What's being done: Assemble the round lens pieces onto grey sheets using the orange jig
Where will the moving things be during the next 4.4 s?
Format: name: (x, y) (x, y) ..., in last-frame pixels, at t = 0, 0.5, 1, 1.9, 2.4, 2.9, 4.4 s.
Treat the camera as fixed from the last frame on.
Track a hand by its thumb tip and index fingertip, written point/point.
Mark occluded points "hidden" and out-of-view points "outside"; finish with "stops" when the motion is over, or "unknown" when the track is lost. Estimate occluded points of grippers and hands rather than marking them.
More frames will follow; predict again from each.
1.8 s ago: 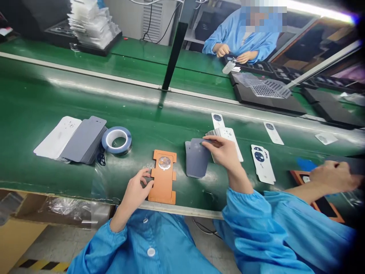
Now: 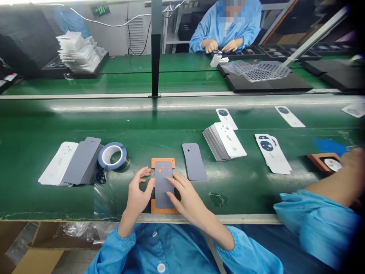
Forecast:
grey sheet with white reverse side: (164, 185) (165, 185) (157, 187) (166, 138) (169, 121) stops
round lens piece: (101, 177) (101, 177) (101, 177) hidden hidden (100, 179) (153, 181)
left hand: (152, 180)/(148, 169) (156, 179)/(154, 174) (153, 173)/(154, 174) (93, 177)/(91, 170) (87, 180)/(85, 173) (106, 179)/(97, 174) (124, 177)/(123, 165)

